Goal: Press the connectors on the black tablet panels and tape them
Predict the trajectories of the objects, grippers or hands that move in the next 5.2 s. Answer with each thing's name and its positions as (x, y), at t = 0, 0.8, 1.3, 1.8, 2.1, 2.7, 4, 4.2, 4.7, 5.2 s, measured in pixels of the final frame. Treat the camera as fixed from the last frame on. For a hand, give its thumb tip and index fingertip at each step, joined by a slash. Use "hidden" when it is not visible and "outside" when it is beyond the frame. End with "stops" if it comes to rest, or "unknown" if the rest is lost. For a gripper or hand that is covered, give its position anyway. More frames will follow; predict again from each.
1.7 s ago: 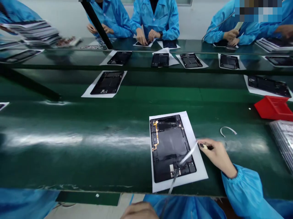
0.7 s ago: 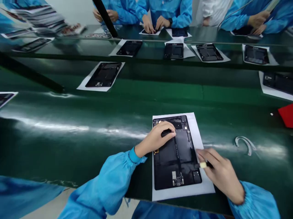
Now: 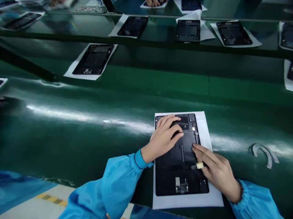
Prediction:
black tablet panel on white sheet: (181, 155) (181, 155) (181, 155) (181, 155) (183, 161) (177, 92) hidden hidden hidden hidden
black tweezers with cream tape band: (200, 165) (192, 168) (196, 149) (202, 143) (195, 145) (208, 144) (196, 140) (196, 141) (196, 143) (197, 144)
left hand: (181, 133)/(180, 133) (182, 131)/(182, 120) (182, 205)/(189, 174) (136, 161)/(145, 146) (146, 157)/(155, 156) (155, 86)/(150, 84) (206, 122)/(211, 115) stops
right hand: (206, 159)/(191, 150) (192, 156)/(180, 146) (196, 145)/(187, 137) (202, 141)/(194, 136) (198, 142)/(191, 139) (208, 139)/(200, 134) (196, 136)/(191, 125) (196, 136)/(189, 125) (197, 138)/(189, 127) (197, 138)/(190, 127)

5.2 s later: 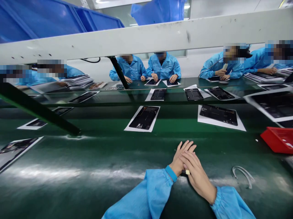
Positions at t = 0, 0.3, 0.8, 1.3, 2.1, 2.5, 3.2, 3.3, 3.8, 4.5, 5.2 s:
black tablet panel on white sheet: (218, 114) (218, 114) (218, 114) (218, 114) (201, 115) (197, 118) (172, 158) (173, 172) (183, 195) stops
black tweezers with cream tape band: (187, 172) (187, 172) (187, 173) (188, 172) hidden hidden (193, 180) (198, 199) (227, 171) (209, 164) (208, 162)
left hand: (194, 154)/(197, 147) (193, 154)/(197, 147) (192, 154)/(197, 147) (193, 155)/(197, 148) (189, 148)/(192, 145) (188, 148)/(192, 145) (158, 137)/(170, 145) (162, 152)/(168, 155) (160, 171)/(158, 177) (187, 163)/(189, 164) (187, 166)/(187, 167)
right hand: (187, 167)/(179, 157) (187, 167)/(179, 156) (187, 167)/(179, 157) (188, 167)/(180, 157) (197, 122)/(197, 122) (191, 123)/(191, 121) (199, 173)/(187, 173) (204, 191)/(189, 191) (216, 163)/(208, 171) (197, 164)/(197, 165) (196, 162)/(196, 162)

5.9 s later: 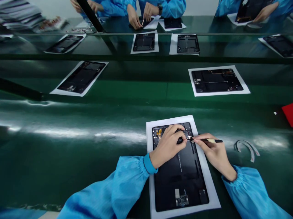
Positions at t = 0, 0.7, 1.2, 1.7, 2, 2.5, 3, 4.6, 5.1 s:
black tweezers with cream tape band: (210, 141) (224, 137) (207, 144) outside outside outside outside (210, 180) (260, 164)
white tape backing strip: hidden hidden hidden (175, 199) (181, 198) (192, 195) (189, 191) (193, 178) (245, 143)
left hand: (184, 140)/(185, 141) (185, 140)/(188, 135) (179, 146)/(179, 145) outside/(163, 218) outside outside (188, 215)/(195, 218) unknown
right hand: (196, 140)/(195, 140) (207, 136)/(206, 134) (203, 143)/(195, 138) outside/(167, 206) outside/(175, 215) outside/(194, 217) outside/(189, 214) (208, 166)/(204, 166) (256, 162)/(252, 151)

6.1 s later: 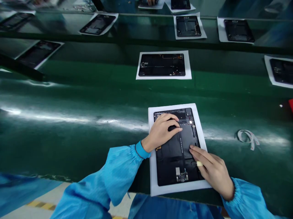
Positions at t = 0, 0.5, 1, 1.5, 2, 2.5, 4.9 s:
black tablet panel on white sheet: (178, 147) (178, 147) (178, 147) (178, 147) (182, 149) (183, 124) (160, 61)
black tweezers with cream tape band: (200, 164) (200, 176) (186, 138) (204, 130) (197, 129) (211, 126) (225, 133)
left hand: (181, 129)/(179, 129) (182, 130)/(179, 125) (168, 127)/(166, 128) (180, 178)/(183, 157) (152, 152)/(157, 147) (163, 120)/(160, 114) (183, 190)/(188, 197)
right hand: (199, 160)/(189, 151) (193, 170)/(187, 157) (185, 139)/(179, 128) (200, 128)/(198, 123) (196, 130)/(197, 130) (205, 123)/(202, 121) (219, 129)/(207, 130)

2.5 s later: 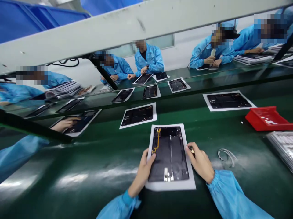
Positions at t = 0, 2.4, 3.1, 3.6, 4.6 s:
black tablet panel on white sheet: (168, 154) (113, 131) stops
black tweezers with cream tape band: (192, 151) (199, 154) (193, 158) (193, 158) (189, 158)
left hand: (155, 154)/(154, 150) (171, 213)/outside (174, 158)/(175, 158) (172, 162)/(173, 163) (171, 161)/(172, 163)
right hand: (187, 149)/(186, 148) (193, 151)/(188, 155) (182, 160)/(182, 161) (181, 160)/(182, 160) (178, 159)/(178, 159)

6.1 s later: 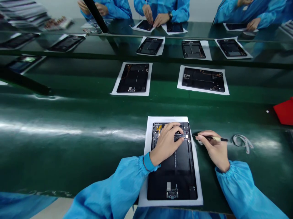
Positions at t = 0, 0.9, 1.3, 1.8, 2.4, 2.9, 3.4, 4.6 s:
black tweezers with cream tape band: (215, 139) (180, 178) outside outside (202, 208) (201, 163) (255, 153) (189, 168)
white tape backing strip: hidden hidden (172, 208) (188, 211) (170, 201) (188, 175) (245, 142) (238, 139)
left hand: (181, 138)/(184, 135) (170, 175)/(170, 181) (168, 217)/(165, 213) (184, 218)/outside (162, 214)/(165, 217) unknown
right hand: (198, 136)/(199, 136) (180, 173)/(170, 166) (179, 210)/(167, 195) outside/(188, 211) (196, 202)/(185, 189) (201, 167)/(193, 163) (250, 151)/(246, 145) (193, 165)/(182, 155)

